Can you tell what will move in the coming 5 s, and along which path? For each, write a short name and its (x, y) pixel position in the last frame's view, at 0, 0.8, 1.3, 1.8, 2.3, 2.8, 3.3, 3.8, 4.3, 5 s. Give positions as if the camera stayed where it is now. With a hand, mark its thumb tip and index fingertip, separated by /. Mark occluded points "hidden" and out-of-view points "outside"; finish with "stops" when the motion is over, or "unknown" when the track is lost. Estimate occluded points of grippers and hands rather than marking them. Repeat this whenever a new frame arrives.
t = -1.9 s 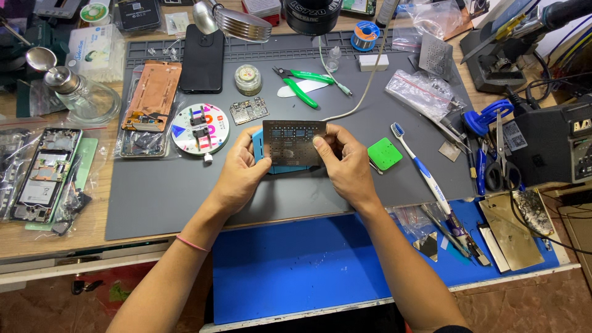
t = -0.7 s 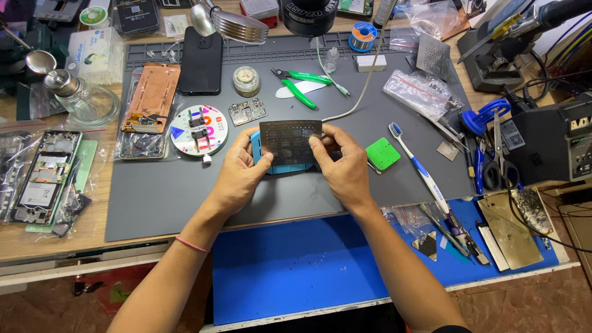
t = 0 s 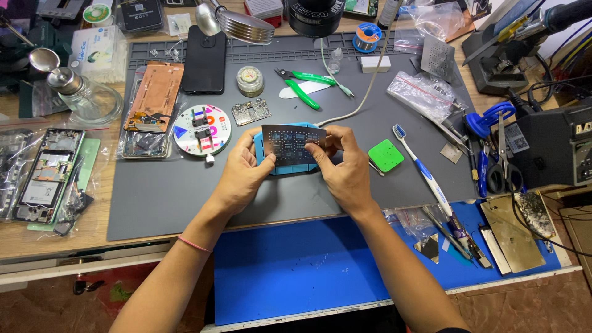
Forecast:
perforated metal stencil: (293, 145) (294, 144) (296, 145) (300, 142) (327, 123) (295, 147) (298, 144) (299, 143) (295, 141) (289, 147)
blue octagonal silicone pad: (289, 150) (289, 151) (289, 150) (289, 150) (288, 149) (289, 149) (289, 151) (290, 151) (284, 145) (280, 140)
left hand: (277, 154)/(273, 125) (274, 162)/(275, 124) (276, 160)/(274, 126) (275, 161)/(273, 125) (275, 156)/(270, 128) (260, 151)/(275, 125) (262, 154)/(271, 129) (275, 158)/(275, 125) (274, 149)/(271, 110) (277, 138)/(271, 113)
right hand: (307, 145)/(322, 134) (306, 143)/(321, 129) (309, 142)/(324, 131) (314, 140)/(325, 127) (348, 127)/(357, 117) (309, 143)/(319, 129) (313, 141)/(323, 129) (313, 139)/(325, 130) (312, 143)/(336, 118) (301, 139)/(311, 132)

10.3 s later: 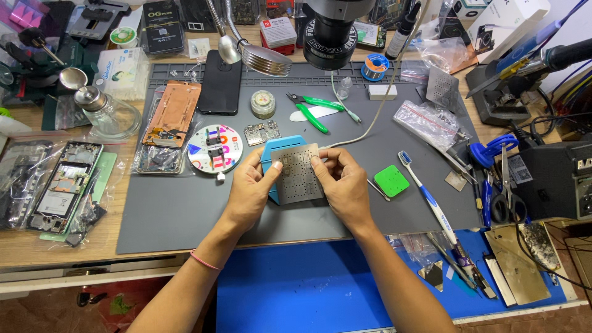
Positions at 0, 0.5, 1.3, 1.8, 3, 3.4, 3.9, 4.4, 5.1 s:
perforated metal stencil: (298, 173) (299, 178) (299, 178) (299, 178) (300, 180) (299, 180) (300, 181) (304, 189) (294, 167)
blue octagonal silicone pad: (288, 168) (290, 172) (291, 172) (290, 172) (292, 174) (292, 174) (293, 175) (296, 182) (284, 163)
left hand: (284, 161)/(283, 142) (286, 165)/(285, 147) (282, 165)/(282, 147) (284, 164)/(285, 146) (283, 164)/(284, 153) (283, 167)/(284, 151) (283, 166)/(283, 151) (288, 172)/(290, 159) (271, 158)/(267, 151)
right hand: (313, 160)/(316, 157) (306, 160)/(321, 160) (306, 163)/(319, 163) (306, 163)/(321, 164) (306, 165)/(316, 153) (304, 168)/(317, 154) stops

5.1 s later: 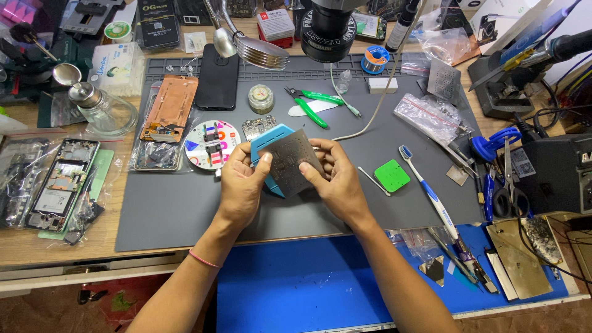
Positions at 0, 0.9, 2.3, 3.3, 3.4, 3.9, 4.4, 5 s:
perforated metal stencil: (291, 163) (303, 146) (341, 134) (315, 146) (315, 146) (343, 124) (331, 123) (326, 126)
left hand: (269, 154)/(264, 147) (286, 163)/(285, 144) (271, 153)/(273, 141) (282, 158)/(284, 146) (281, 157)/(284, 146) (276, 154)/(280, 144) (279, 157)/(272, 138) (276, 158)/(273, 137)
right hand: (301, 165)/(309, 142) (315, 151)/(328, 124) (371, 139)/(367, 141) (341, 144)/(343, 141) (340, 144)/(341, 141) (366, 138)/(365, 138) (351, 142)/(356, 129) (347, 144)/(357, 127)

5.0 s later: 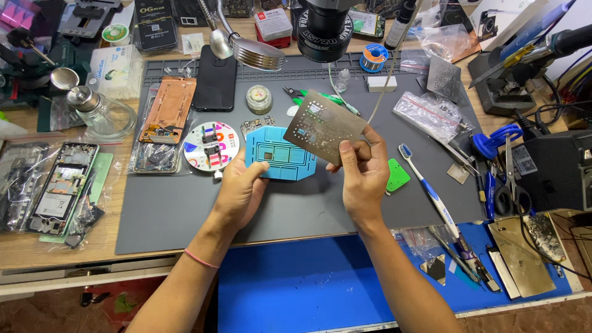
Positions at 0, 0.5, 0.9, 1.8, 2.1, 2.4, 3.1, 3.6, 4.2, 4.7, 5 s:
perforated metal stencil: (326, 128) (296, 153) (299, 153) (303, 150) (338, 127) (351, 125) (335, 144) (298, 170) (295, 171) stops
blue octagonal silicone pad: (280, 154) (285, 156) (291, 161) (290, 159) (289, 155) (288, 152) (282, 166) stops
left hand: (276, 159)/(272, 139) (259, 155)/(269, 137) (266, 157)/(279, 140) (265, 157)/(277, 139) (275, 164)/(269, 143) (277, 159)/(274, 136) (270, 156)/(277, 142) (268, 157)/(276, 142) (265, 161)/(277, 143) (267, 159)/(280, 142) (285, 163)/(284, 143)
right hand: (347, 145)/(356, 128) (317, 155)/(322, 142) (320, 154)/(324, 143) (324, 151)/(327, 145) (352, 147)/(366, 140) (344, 147)/(367, 121) (360, 145)/(355, 143) (314, 160)/(315, 153) (314, 158)/(312, 159) (312, 158)/(310, 160) (309, 159)/(308, 160)

